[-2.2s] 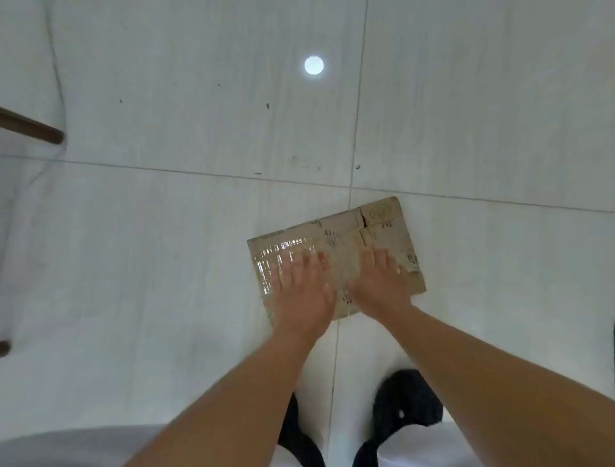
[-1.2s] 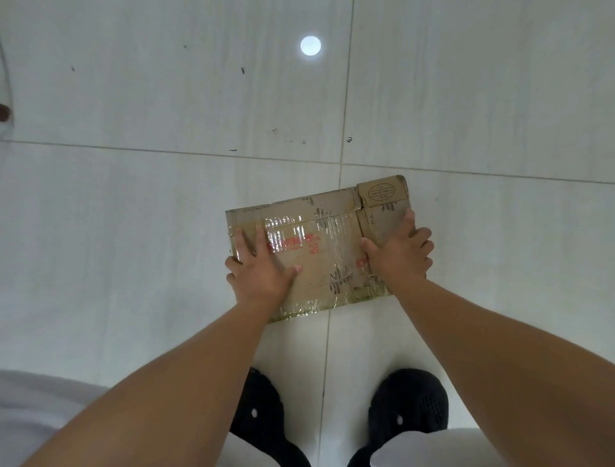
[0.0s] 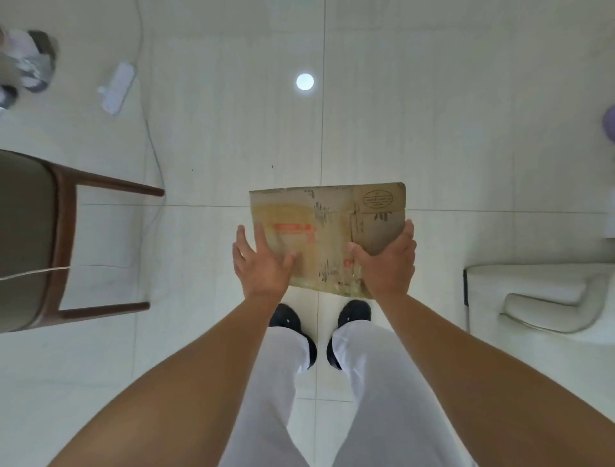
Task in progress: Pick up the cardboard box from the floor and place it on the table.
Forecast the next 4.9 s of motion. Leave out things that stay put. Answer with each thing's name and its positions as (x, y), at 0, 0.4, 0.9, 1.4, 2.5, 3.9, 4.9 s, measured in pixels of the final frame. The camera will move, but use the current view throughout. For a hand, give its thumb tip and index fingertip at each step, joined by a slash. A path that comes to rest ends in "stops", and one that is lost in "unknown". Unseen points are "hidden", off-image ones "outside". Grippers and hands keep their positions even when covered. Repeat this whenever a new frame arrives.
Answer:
brown cardboard box with red print: (329, 238) (380, 211) (395, 287) (329, 220) outside outside outside
left hand: (292, 253)/(255, 221) (348, 252)/(323, 177) (310, 271)/(325, 268) (231, 211)/(254, 201) outside outside outside
right hand: (349, 244)/(409, 222) (406, 248)/(403, 232) (444, 273)/(441, 272) (388, 233)/(378, 160) outside outside outside

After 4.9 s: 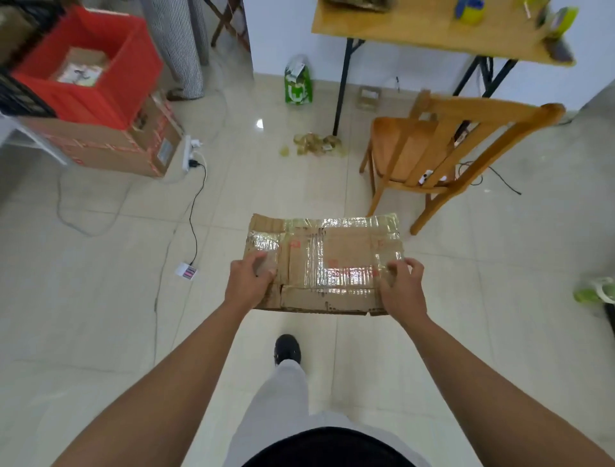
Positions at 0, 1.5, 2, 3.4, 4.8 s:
brown cardboard box with red print: (325, 265) (344, 41) (380, 1) outside outside
left hand: (273, 270)/(265, 252) (309, 38)/(307, 32) outside outside outside
right hand: (379, 272)/(388, 268) (379, 46)/(386, 50) (409, 15)/(416, 17) outside outside

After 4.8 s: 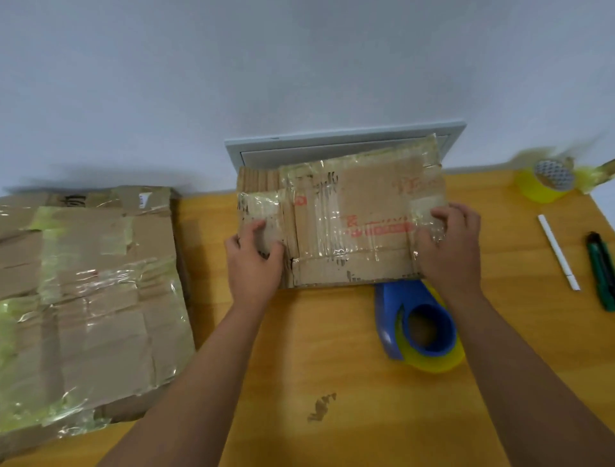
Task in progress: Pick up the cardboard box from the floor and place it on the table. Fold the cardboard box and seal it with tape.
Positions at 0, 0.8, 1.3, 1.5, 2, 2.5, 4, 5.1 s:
brown cardboard box with red print: (341, 218) (356, 314) outside outside outside outside outside outside
left hand: (275, 238)/(262, 220) (261, 336)/(235, 311) outside outside outside outside outside outside
right hand: (422, 226)/(435, 212) (475, 330)/(499, 306) outside outside outside outside outside outside

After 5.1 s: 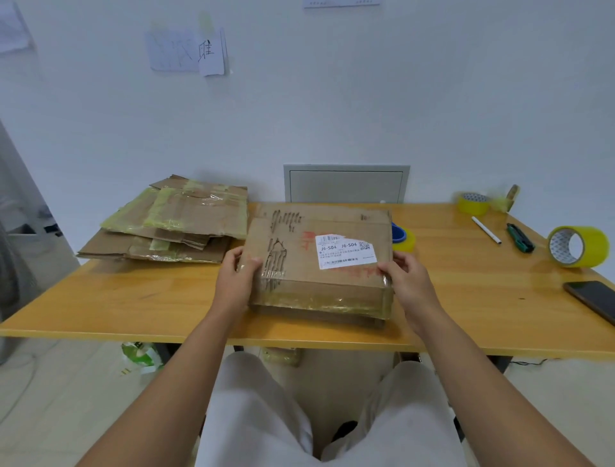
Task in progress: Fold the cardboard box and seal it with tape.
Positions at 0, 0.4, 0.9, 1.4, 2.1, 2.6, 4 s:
left hand: (256, 257)/(250, 249) (262, 266)/(245, 242) (266, 282)/(241, 256) (268, 293)/(237, 263) (241, 227)/(235, 218) (243, 229)/(239, 251) (246, 244)/(234, 207)
right hand: (380, 260)/(383, 251) (369, 275)/(387, 240) (365, 291)/(386, 255) (359, 299)/(381, 263) (374, 235)/(383, 218) (404, 226)/(376, 234) (367, 242)/(376, 201)

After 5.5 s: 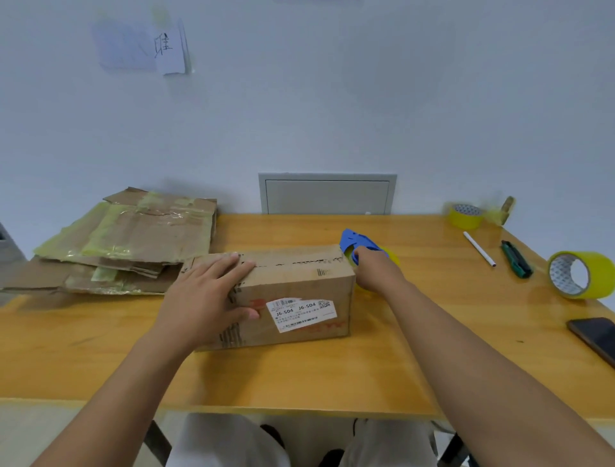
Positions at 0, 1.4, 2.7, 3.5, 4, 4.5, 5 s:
blue tape dispenser with yellow tape roll: (369, 253) (225, 223) (234, 212) (224, 219) (235, 221) (236, 223) (217, 226)
left hand: (261, 313)/(251, 259) (265, 255)/(247, 213) (253, 224)/(261, 225) (251, 225)/(255, 229) (251, 224)/(253, 226) (246, 228)/(243, 226) (230, 236)/(242, 234)
right hand: (351, 266)/(362, 268) (320, 184)/(304, 177) (319, 195)/(304, 184) (310, 199)/(302, 186) (313, 197)/(303, 187) (314, 200)/(303, 189) (303, 202)/(294, 188)

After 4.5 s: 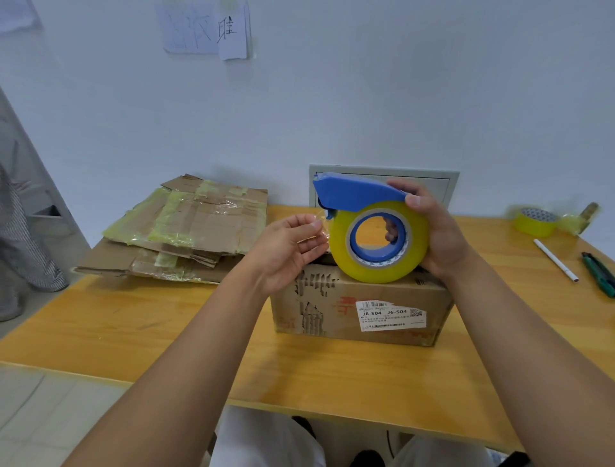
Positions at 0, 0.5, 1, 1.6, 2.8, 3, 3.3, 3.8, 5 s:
blue tape dispenser with yellow tape roll: (374, 229) (369, 232) (356, 231) (355, 208) (368, 230) (367, 230) (367, 232) (366, 233) (407, 234)
left hand: (322, 225)/(320, 224) (308, 233)/(315, 231) (291, 230)/(295, 224) (285, 226)/(287, 221) (259, 258)/(261, 254) (271, 265)/(272, 266) (270, 265)/(263, 270) (313, 289)/(295, 238) (317, 280)/(307, 237)
right hand: (404, 200)/(384, 187) (397, 202)/(377, 185) (374, 201)/(361, 178) (352, 177)/(342, 156) (357, 197)/(343, 183) (358, 199)/(343, 183) (360, 199)/(346, 182) (358, 202)/(346, 183) (402, 201)/(393, 184)

